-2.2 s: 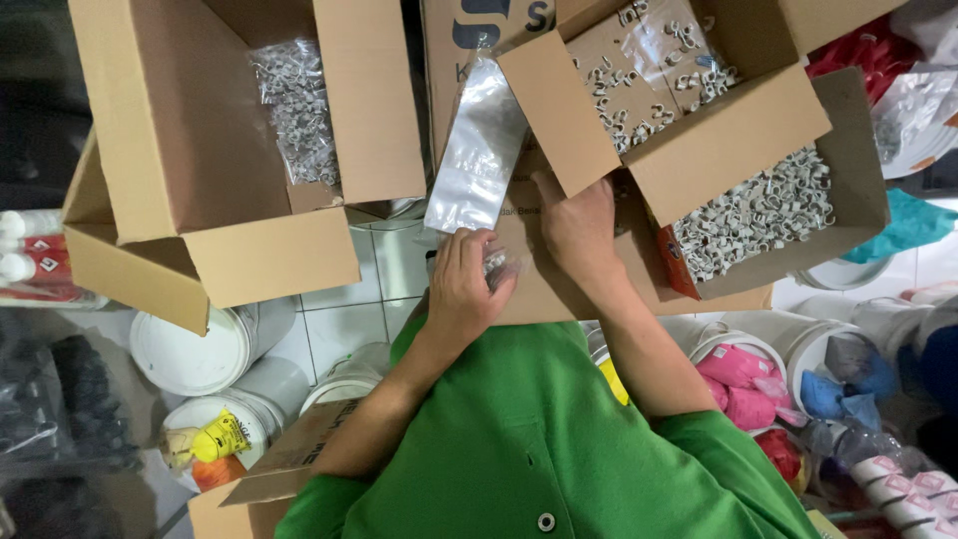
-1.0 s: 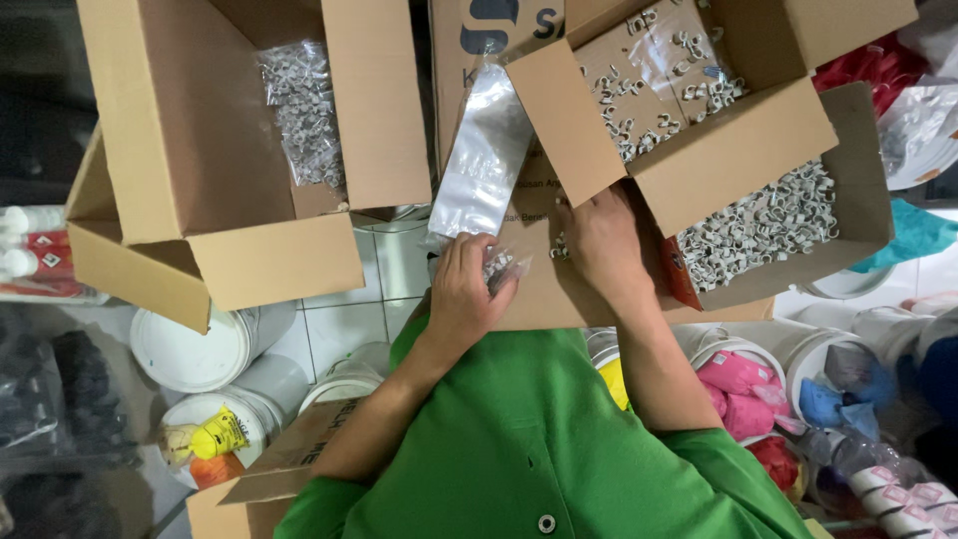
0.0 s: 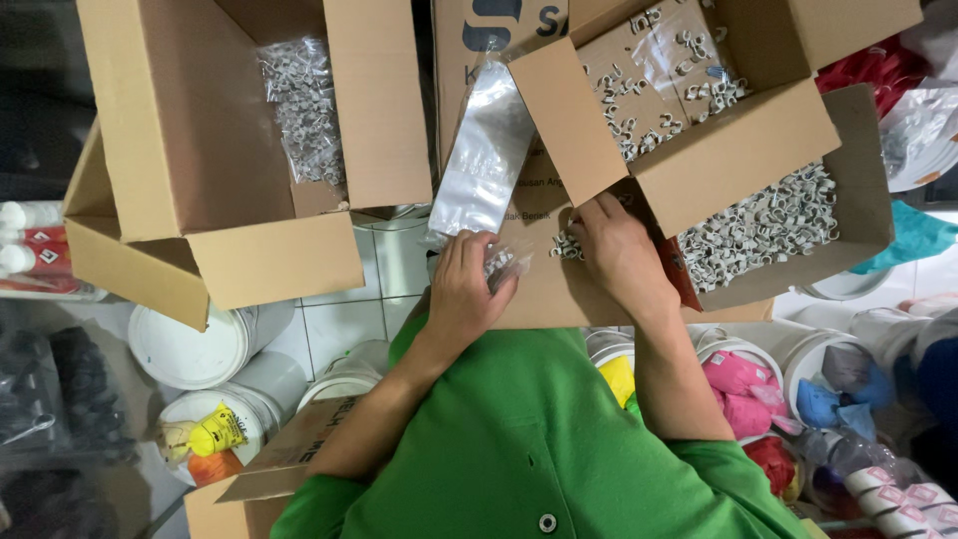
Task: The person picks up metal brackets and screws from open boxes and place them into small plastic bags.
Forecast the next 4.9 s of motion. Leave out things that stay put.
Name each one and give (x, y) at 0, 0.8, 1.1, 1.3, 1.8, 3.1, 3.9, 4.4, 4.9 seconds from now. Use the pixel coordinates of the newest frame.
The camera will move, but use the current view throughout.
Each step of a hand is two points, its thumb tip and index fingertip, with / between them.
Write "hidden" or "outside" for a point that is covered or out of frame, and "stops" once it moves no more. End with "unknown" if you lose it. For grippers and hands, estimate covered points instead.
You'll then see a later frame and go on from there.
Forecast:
small grey-white clips: hidden hidden (563, 245) (563, 245) (564, 242) (542, 241) hidden hidden hidden
right hand: (573, 229)/(578, 217) (529, 268)/(518, 246) (592, 224)/(592, 197) (580, 213)/(587, 193) (576, 237)/(573, 223) (553, 245)/(553, 235) (564, 258)/(561, 232) (553, 243)/(548, 229) (525, 258)/(527, 239)

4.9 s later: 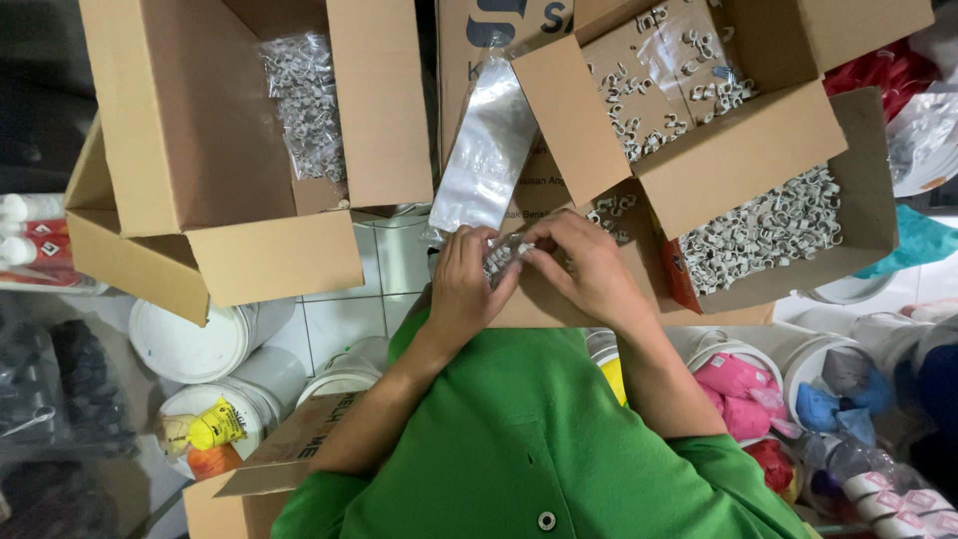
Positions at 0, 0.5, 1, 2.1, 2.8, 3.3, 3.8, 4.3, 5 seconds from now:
small grey-white clips: hidden hidden (571, 248) (564, 231) (527, 240) hidden hidden hidden hidden
left hand: (516, 265)/(494, 233) (515, 264)/(492, 233) (516, 265)/(493, 235) (515, 262)/(491, 234) (516, 264)/(491, 234) (514, 265)/(489, 234) (500, 281)/(501, 232) (483, 239)/(483, 236) (491, 245)/(493, 236)
right hand: (529, 256)/(531, 237) (571, 227)/(563, 212) (569, 257)/(573, 244) (569, 240)/(565, 222) (534, 246)/(533, 230) (529, 261)/(524, 233) (545, 270)/(540, 256) (544, 251)/(563, 189) (549, 234)/(556, 230)

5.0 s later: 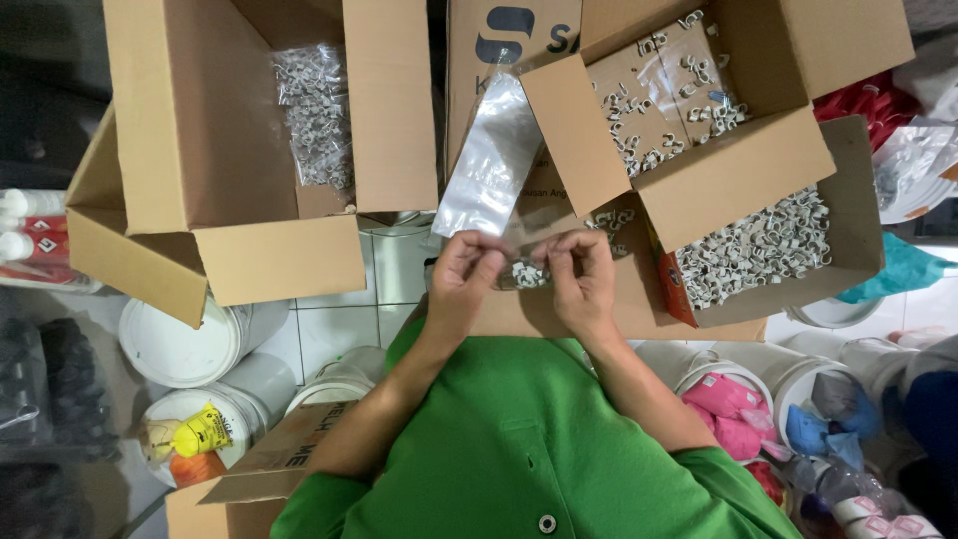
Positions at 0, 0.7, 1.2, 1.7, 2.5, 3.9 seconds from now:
small clear plastic bag filled with clips: (524, 266) (507, 268) (515, 283) (520, 274) (505, 266) (405, 187)
left hand: (498, 256)/(499, 247) (481, 255)/(487, 252) (489, 271)/(505, 257) (501, 282)/(503, 250) (482, 256)/(485, 237) (217, 227)/(196, 195)
right hand: (555, 247)/(562, 243) (531, 269)/(534, 238) (542, 265)/(539, 257) (541, 280)/(538, 256) (518, 268)/(513, 237) (420, 201)/(425, 179)

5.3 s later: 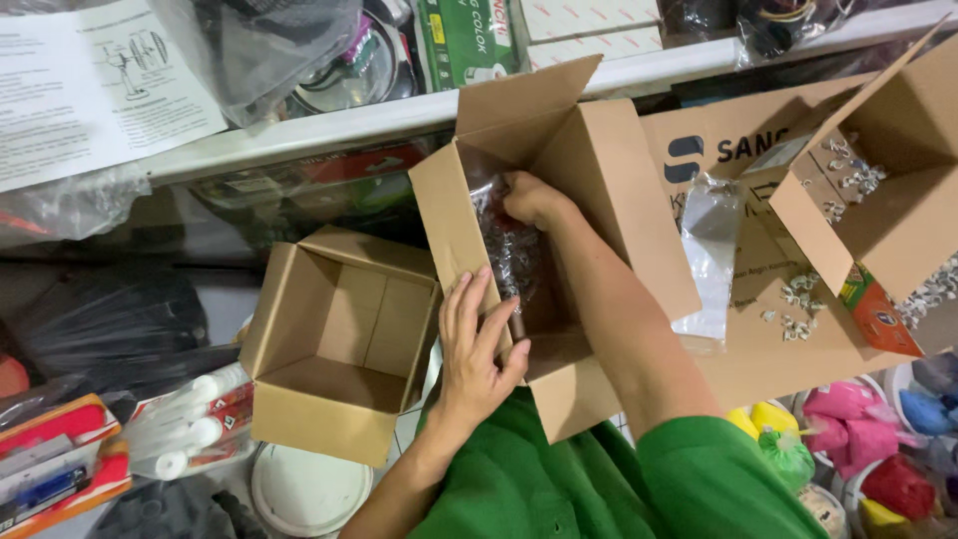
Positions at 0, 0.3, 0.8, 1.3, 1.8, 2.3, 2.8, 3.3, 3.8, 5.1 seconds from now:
small clear plastic bag filled with clips: (500, 202) (492, 211) (486, 212) (486, 216) hidden hidden hidden hidden hidden hidden
stack of empty clear plastic bags: (707, 262) (707, 262) (707, 262) (707, 262) (707, 262) (707, 262) (707, 262) (683, 246) (638, 258) (656, 327)
left hand: (523, 343)/(512, 301) (524, 344)/(510, 302) (523, 343)/(508, 304) (526, 339)/(511, 298) (626, 419)/(624, 375) (738, 528)/(756, 469) (694, 516)/(729, 465) (699, 352)/(697, 307) (655, 318)/(620, 268) (649, 383)/(632, 328)
right hand: (497, 205)/(491, 195) (474, 212)/(477, 197) (484, 221)/(493, 194) (511, 227)/(508, 221) (623, 423)/(616, 394) (676, 382)/(620, 399) (632, 381)/(614, 411) (707, 337)/(709, 298) (721, 320)/(726, 286) (676, 279)/(681, 272)

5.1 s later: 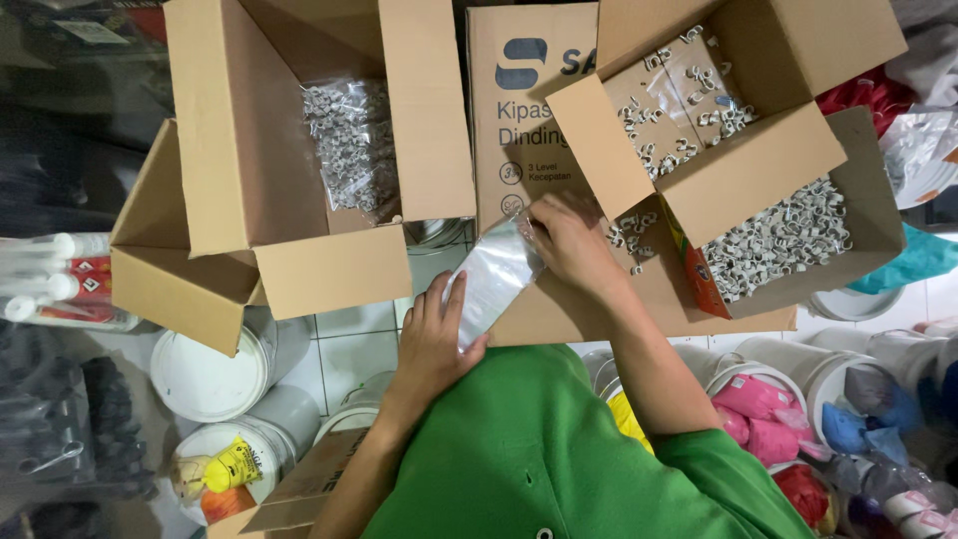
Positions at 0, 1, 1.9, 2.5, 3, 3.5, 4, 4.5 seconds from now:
stack of empty clear plastic bags: (494, 279) (490, 277) (517, 173) stops
small clear plastic bag: hidden (511, 237) (555, 272) (536, 265) (531, 268) (535, 279) (527, 281) (527, 281)
left hand: (482, 340)/(459, 272) (484, 335)/(456, 272) (492, 277)/(536, 264) (504, 263)/(511, 269) (505, 265)/(512, 271) (487, 257)/(506, 259) (488, 259)/(503, 264) (496, 263)/(508, 263)
right hand: (524, 227)/(531, 221) (544, 208)/(548, 193) (606, 260)/(613, 247) (566, 278)/(577, 257) (554, 273)/(554, 271) (596, 272)/(574, 253) (610, 232)/(611, 218) (622, 236)/(619, 227)

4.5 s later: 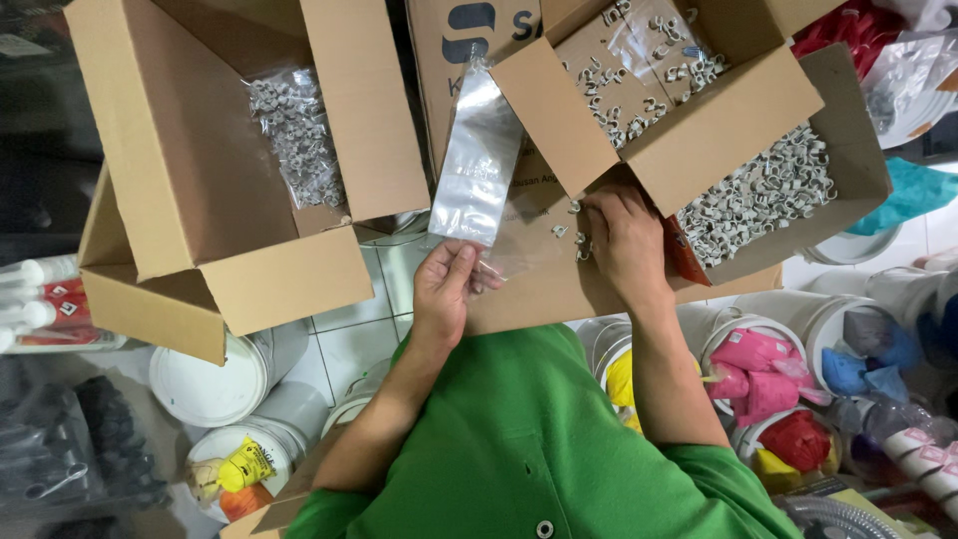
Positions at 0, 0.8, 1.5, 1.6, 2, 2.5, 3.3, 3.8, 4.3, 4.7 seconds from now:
small grey-white clips: hidden (596, 205) (597, 201) (596, 200) (572, 218) hidden hidden hidden hidden hidden
right hand: (594, 211)/(589, 201) (604, 206)/(608, 196) (605, 207)/(604, 194) (604, 205)/(604, 193) (585, 229)/(591, 214) (556, 245)/(558, 233) (601, 228)/(591, 215) (565, 229)/(560, 213) (577, 214)/(582, 204) (568, 242)/(572, 228)

